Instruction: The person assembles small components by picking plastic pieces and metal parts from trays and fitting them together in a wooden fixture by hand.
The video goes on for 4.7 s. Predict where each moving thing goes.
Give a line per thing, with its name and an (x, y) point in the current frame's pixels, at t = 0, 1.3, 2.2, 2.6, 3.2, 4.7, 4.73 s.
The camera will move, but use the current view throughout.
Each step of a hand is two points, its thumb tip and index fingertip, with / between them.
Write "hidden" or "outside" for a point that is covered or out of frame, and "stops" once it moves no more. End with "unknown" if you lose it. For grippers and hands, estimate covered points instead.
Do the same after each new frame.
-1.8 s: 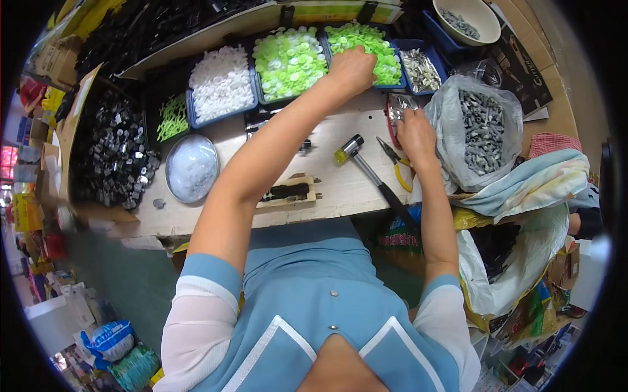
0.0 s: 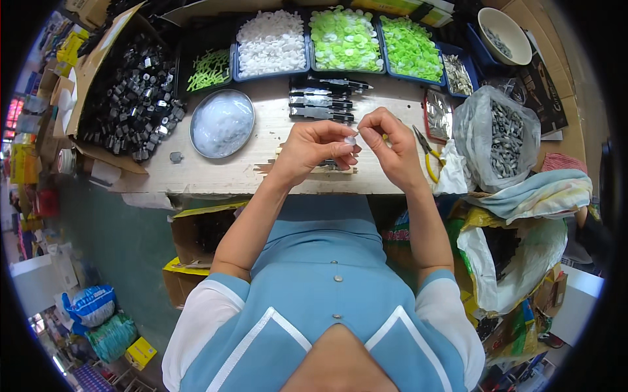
small pale plastic gear: (350, 141) (322, 154) (311, 158) hidden hidden hidden hidden
left hand: (350, 146)/(354, 134) (314, 158)/(316, 154) (307, 165)/(305, 162) (309, 165)/(308, 160) (314, 166)/(315, 161) (237, 133)/(237, 129) (239, 132)/(239, 128)
right hand: (363, 132)/(365, 132) (331, 162)/(330, 157) (323, 162)/(321, 161) (340, 153)/(334, 148) (500, 139)/(505, 131) (495, 127)/(502, 116) (489, 127)/(494, 116)

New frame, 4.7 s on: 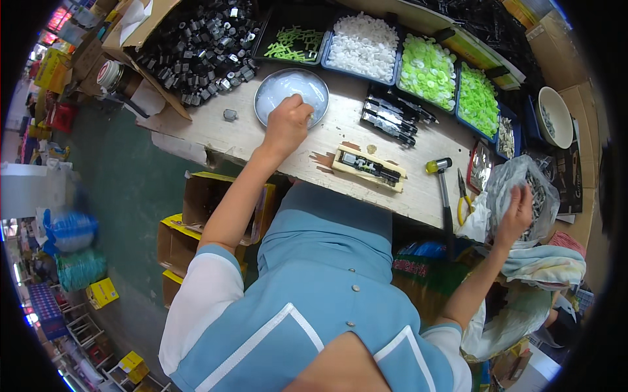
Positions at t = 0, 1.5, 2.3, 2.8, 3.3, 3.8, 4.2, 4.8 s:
small elongated grey metal part: hidden (377, 163) (390, 175) stops
left hand: (307, 114)/(310, 111) (358, 161)/(365, 156) (367, 173)/(372, 157) (367, 172)/(371, 161) (366, 173)/(367, 172) stops
right hand: (521, 193)/(527, 186) (382, 169)/(375, 160) (398, 176)/(400, 180) (394, 174)/(398, 178) (392, 177)/(401, 181) (396, 172)/(405, 176) (459, 24)/(463, 23) (466, 14)/(462, 6)

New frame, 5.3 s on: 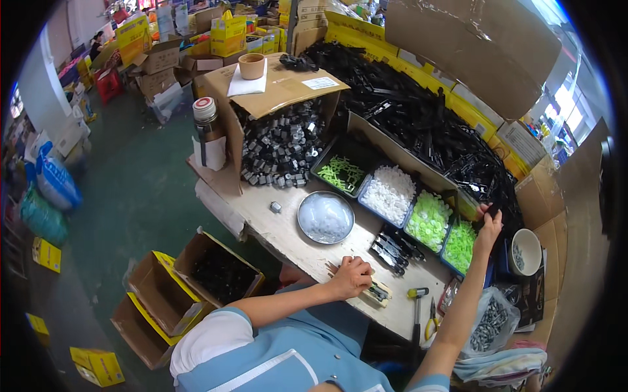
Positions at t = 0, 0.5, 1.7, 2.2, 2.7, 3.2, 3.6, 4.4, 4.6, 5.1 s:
small mallet with yellow and black head: (417, 316) (417, 316) (417, 316) (418, 297) (407, 305) (392, 297) (394, 296) (388, 271) (399, 263) (405, 269)
black plastic housing cover: (490, 213) hidden (355, 275) (369, 285) stops
long black plastic housing half: (483, 209) (445, 215) stops
left hand: (366, 286)/(366, 287) (370, 289)/(369, 289) (351, 280)/(362, 262) (349, 278)/(367, 276) (345, 276)/(368, 283) (349, 277)/(370, 283) (354, 278)/(367, 282) (350, 281)/(370, 271) (354, 305)/(370, 295) (353, 287)/(368, 282)
right hand: (488, 212)/(490, 205) (428, 271)/(429, 262) (359, 285)/(364, 273) (407, 301)/(415, 293) (405, 311)/(407, 304) (388, 305)/(393, 302) (392, 302)/(395, 303) (384, 274)/(386, 279) (386, 271)/(387, 271) (399, 280)/(399, 279)

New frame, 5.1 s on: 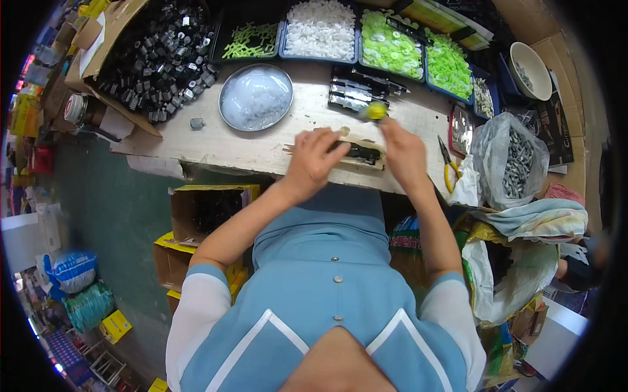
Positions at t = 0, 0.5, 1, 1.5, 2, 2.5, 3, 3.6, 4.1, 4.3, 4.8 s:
small mallet with yellow and black head: (379, 120) (419, 143) (424, 155) (428, 166) stops
black plastic gearbox housing: (356, 152) (366, 109) stops
black plastic housing cover: (356, 150) (366, 106) stops
black plastic gearbox housing: hidden hidden hidden hidden hidden hidden outside (358, 154) (350, 155) (347, 152) (361, 149)
small grey metal block: (196, 123) (196, 123) (196, 123) (196, 123) (196, 123) (196, 123) (196, 123) (194, 135) (285, 131) (324, 145) (323, 147)
left hand: (332, 163)/(346, 150) (349, 111)/(359, 105) (346, 94)/(344, 85) (352, 113)/(347, 75) (359, 119)/(353, 79) (200, 122)/(193, 115) (209, 122)/(195, 111) (203, 137)/(198, 128) (282, 129)/(282, 123) (325, 141)/(324, 138) (322, 141)/(318, 140)
right hand: (384, 132)/(385, 130) (425, 139)/(427, 123) (403, 96)/(405, 90) (405, 69)/(403, 65) outside outside outside (343, 160)/(340, 144) (331, 158)/(329, 140) (355, 145)/(353, 137) (350, 145)/(349, 141)

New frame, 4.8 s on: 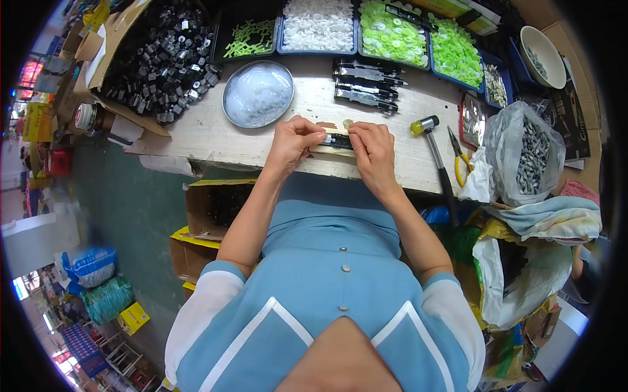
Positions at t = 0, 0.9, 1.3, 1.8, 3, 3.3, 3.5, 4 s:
left hand: (325, 133)/(321, 133) (326, 134)/(324, 131) (350, 35)/(342, 23) (344, 34)/(342, 21) (349, 132)/(353, 123) (350, 133)/(354, 119) (344, 130)/(348, 115) (338, 130)/(339, 116)
right hand: (353, 137)/(352, 132) (370, 124)/(369, 122) (477, 120)/(480, 119) (475, 121)/(474, 119) (362, 119)/(359, 118) (355, 126)/(353, 126) (357, 121)/(356, 120) (350, 130)/(352, 127)

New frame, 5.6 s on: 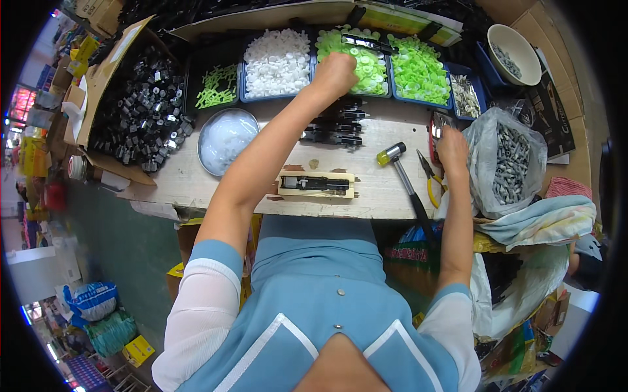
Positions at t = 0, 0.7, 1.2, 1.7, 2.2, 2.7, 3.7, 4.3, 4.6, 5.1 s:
small green plastic gear: hidden (329, 162) (320, 177) (314, 174) (311, 181) hidden hidden hidden hidden hidden
left hand: (353, 78)/(348, 70) (326, 167)/(332, 156) (316, 183)/(321, 172) (307, 177)/(310, 170) (307, 191)/(309, 176) (318, 179)/(319, 169) (413, 81)/(415, 80) (413, 89)/(413, 86) (415, 88)/(418, 87) (417, 92)/(419, 91)
right hand: (448, 137)/(445, 136) (368, 152)/(363, 149) (324, 173)/(323, 170) (322, 179)/(320, 171) (324, 187)/(320, 184) (389, 158)/(387, 151) (442, 141)/(447, 137) (443, 135)/(447, 133) stops

